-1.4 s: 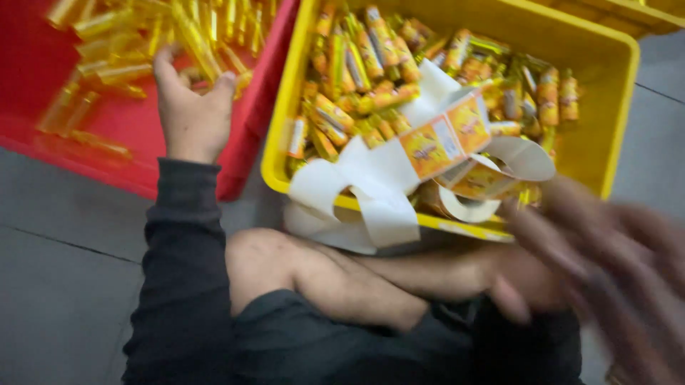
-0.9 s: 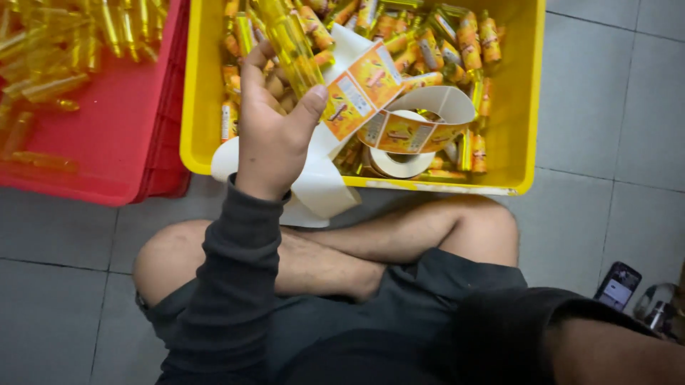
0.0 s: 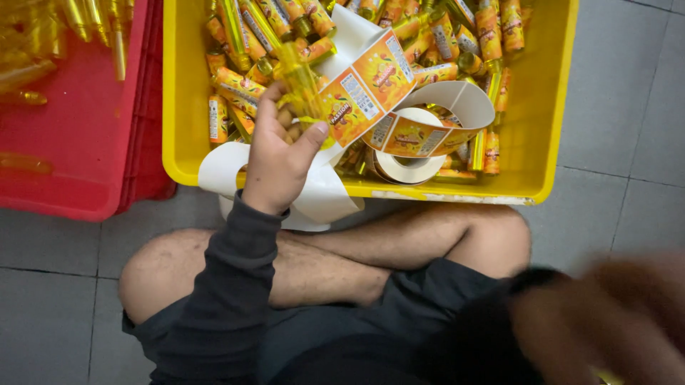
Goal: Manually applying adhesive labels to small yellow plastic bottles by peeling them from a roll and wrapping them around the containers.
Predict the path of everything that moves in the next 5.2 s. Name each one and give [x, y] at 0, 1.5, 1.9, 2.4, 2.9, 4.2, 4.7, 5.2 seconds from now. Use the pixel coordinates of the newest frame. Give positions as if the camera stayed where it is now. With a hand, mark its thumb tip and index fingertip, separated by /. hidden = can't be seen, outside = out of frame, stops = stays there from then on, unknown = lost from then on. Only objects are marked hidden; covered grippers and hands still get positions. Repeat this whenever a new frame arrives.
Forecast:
small yellow plastic bottle: [303, 88] [297, 105] [296, 106] [302, 107] [304, 108] [307, 111] stops
orange adhesive label: hidden [350, 120] [352, 118] [347, 123] [341, 128] stops
left hand: [323, 126]/[291, 79] [292, 116]/[285, 76] [296, 110]/[292, 76] [295, 110]/[297, 77] [292, 110]/[301, 79] [304, 118]/[307, 83] [315, 124]/[310, 81] [317, 122]/[315, 83]
right hand: [636, 253]/[645, 239] [360, 128]/[358, 107] [361, 124]/[361, 106] [353, 128]/[357, 116] [344, 131]/[347, 117] [342, 134]/[343, 118] [341, 132]/[344, 118] [361, 118]/[351, 126]

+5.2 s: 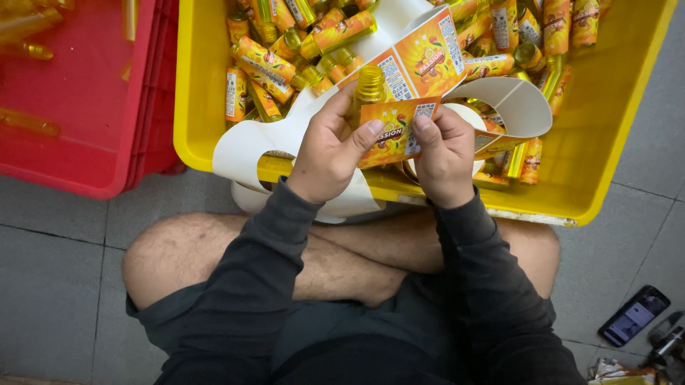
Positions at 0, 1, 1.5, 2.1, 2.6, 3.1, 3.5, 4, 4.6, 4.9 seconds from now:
small yellow plastic bottle: [369, 112] [367, 113] [364, 113] [378, 122] [375, 123] [357, 120] [363, 102] [375, 110] [379, 115] [385, 117]
orange adhesive label: [396, 130] [395, 128] [392, 127] [397, 125] [389, 130] [382, 132] [381, 109] [398, 108] [402, 109] [396, 101]
left hand: [379, 127]/[382, 78] [373, 117]/[387, 91] [373, 103]/[387, 89] [400, 138]/[393, 108] [396, 131]/[391, 118] [363, 95]/[382, 106] [379, 121]/[378, 80] [384, 123]/[376, 87] [377, 125]/[367, 91] [383, 124]/[374, 99]
right hand: [425, 119]/[410, 126] [427, 112]/[415, 123] [419, 112]/[411, 123] [420, 111]/[410, 129] [409, 116]/[404, 128] [396, 122]/[395, 130] [395, 128]/[411, 79] [398, 126]/[439, 73] [399, 125]/[461, 74] [402, 123]/[467, 76]

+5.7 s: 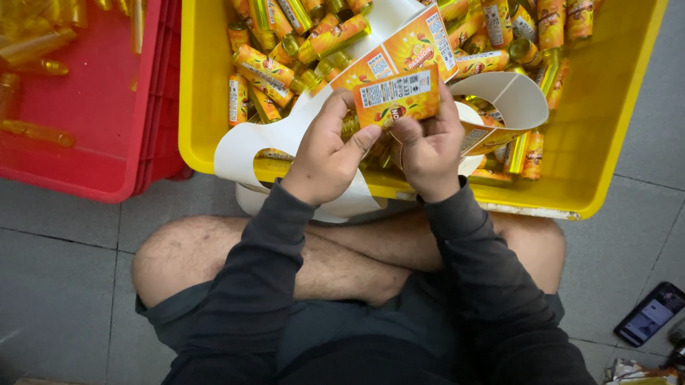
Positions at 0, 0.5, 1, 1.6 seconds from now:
left hand: [370, 132]/[371, 100] [390, 131]/[376, 114] [385, 125]/[368, 89] [385, 127]/[354, 86]

